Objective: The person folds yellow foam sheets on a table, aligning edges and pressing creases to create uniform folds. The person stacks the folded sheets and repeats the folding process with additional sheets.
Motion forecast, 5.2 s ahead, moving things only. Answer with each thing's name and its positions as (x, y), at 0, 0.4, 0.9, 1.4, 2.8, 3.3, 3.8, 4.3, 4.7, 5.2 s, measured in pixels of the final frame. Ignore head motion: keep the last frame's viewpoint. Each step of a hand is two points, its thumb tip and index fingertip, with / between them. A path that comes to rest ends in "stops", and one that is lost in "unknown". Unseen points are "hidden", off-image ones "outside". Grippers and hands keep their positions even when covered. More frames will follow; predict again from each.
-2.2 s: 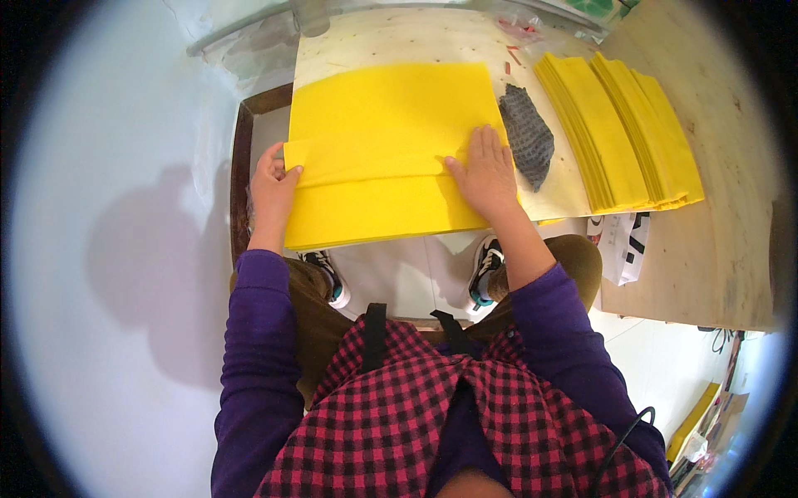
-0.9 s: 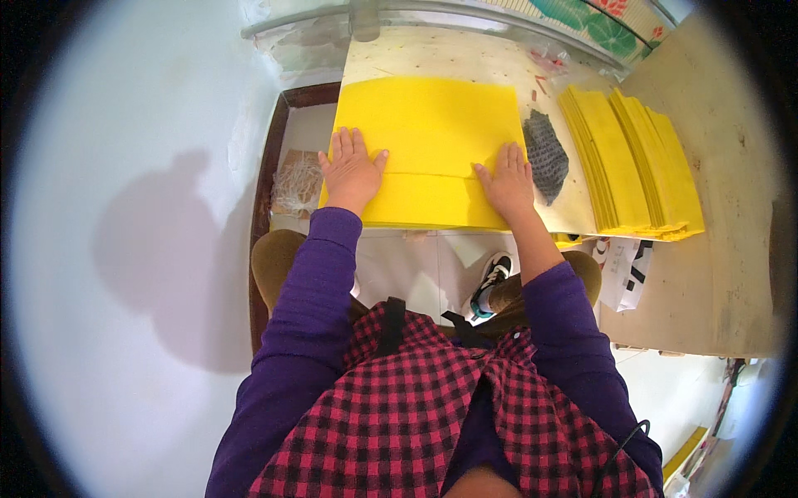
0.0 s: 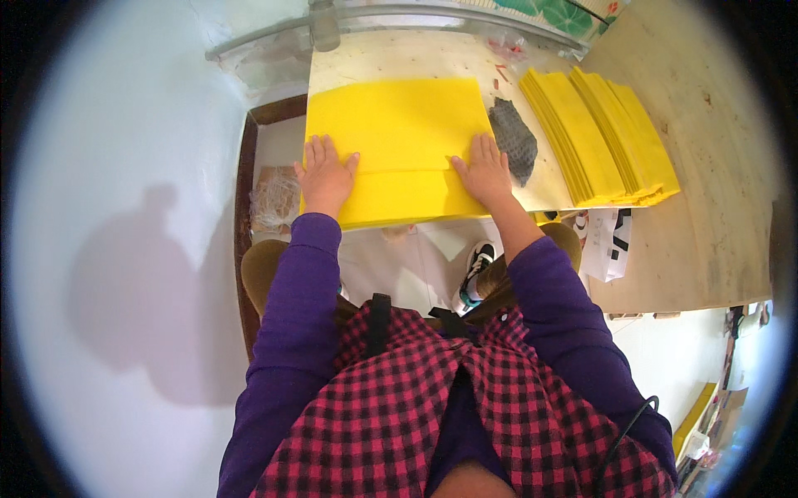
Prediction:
bundle of yellow foam sheets: (398, 128) (396, 128) (396, 127) (398, 128) (400, 144) (400, 149) (396, 151) (395, 152) (395, 154) (396, 159)
left hand: (352, 155)/(323, 137) (293, 168)/(277, 153) (300, 166)/(308, 167) (307, 163)/(296, 157) (305, 148)/(298, 140) (308, 129)/(297, 120) (300, 137)/(299, 133) (300, 137)/(301, 133) (298, 133)/(299, 131) (294, 139)/(294, 134)

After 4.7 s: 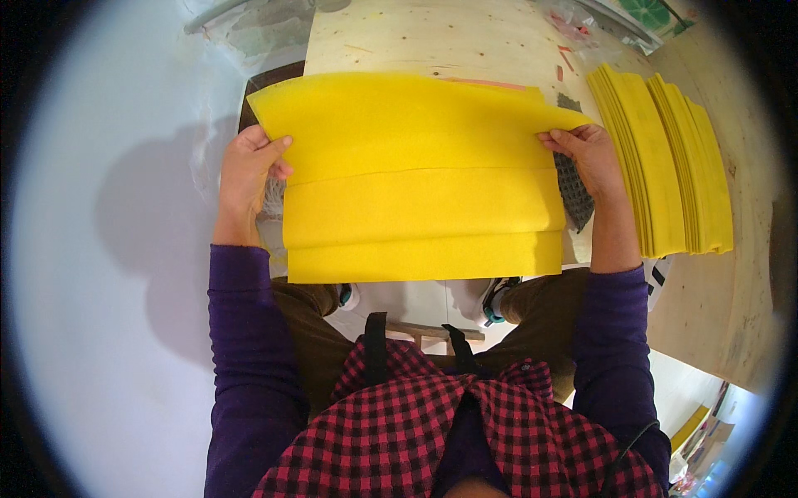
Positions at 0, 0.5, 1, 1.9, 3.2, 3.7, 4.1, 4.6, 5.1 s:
bundle of yellow foam sheets: (420, 162) (422, 171) (420, 177) (430, 183) (423, 181) (412, 180) (412, 178) (417, 175) (418, 172)
left hand: (287, 136)/(288, 131) (283, 143)/(284, 135) (286, 151)/(291, 137) (287, 164)/(293, 156) (286, 158)/(300, 150) (287, 155)/(303, 148) (275, 155)/(287, 146) (392, 128)/(384, 99) (377, 154)/(343, 123)
right hand: (552, 129)/(547, 120) (552, 139)/(548, 131) (554, 147)/(553, 144) (561, 154)/(555, 151) (565, 124)/(552, 117) (442, 157)/(458, 113) (448, 164)/(467, 116) (447, 161)/(467, 115) (449, 155)/(467, 115)

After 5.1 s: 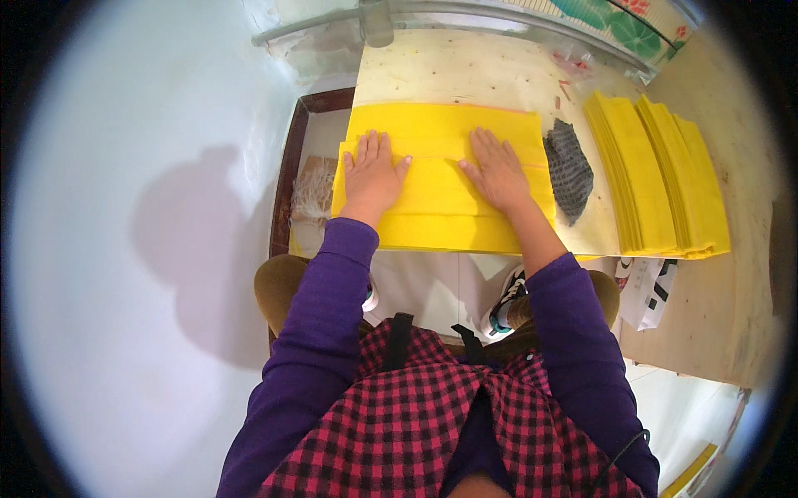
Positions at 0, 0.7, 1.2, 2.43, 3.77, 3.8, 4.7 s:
left hand: (406, 159)/(381, 133) (400, 157)/(379, 133) (446, 149)/(427, 122) (400, 151)/(370, 128) (428, 158)/(404, 131) (418, 157)/(394, 131) (331, 147)/(311, 138)
right hand: (462, 162)/(477, 133) (459, 154)/(491, 132) (492, 156)/(526, 139) (411, 152)/(442, 126) (496, 160)/(529, 141) (497, 159)/(529, 141) (439, 150)/(436, 133)

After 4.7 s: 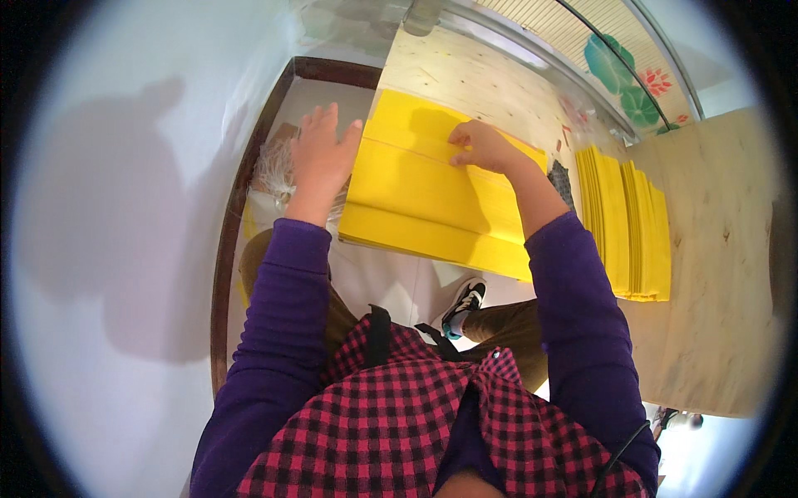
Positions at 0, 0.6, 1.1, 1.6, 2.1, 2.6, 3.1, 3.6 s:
bundle of yellow foam sheets: (439, 182) (454, 160) (577, 89) (561, 112) (501, 229) (498, 250) (512, 277) (580, 268)
left hand: (355, 124)/(329, 106) (334, 104)/(332, 92) (517, 130)/(518, 102) (543, 144)/(542, 125) (487, 231)/(490, 223) (477, 288)/(480, 275) (494, 262)/(496, 251) (571, 225)/(566, 215)
right hand: (454, 160)/(454, 142) (483, 151)/(488, 135) (592, 138)/(593, 116) (561, 177)/(552, 166) (523, 216)/(513, 209) (528, 279)/(513, 276) (534, 332)/(527, 325) (589, 337)/(586, 330)

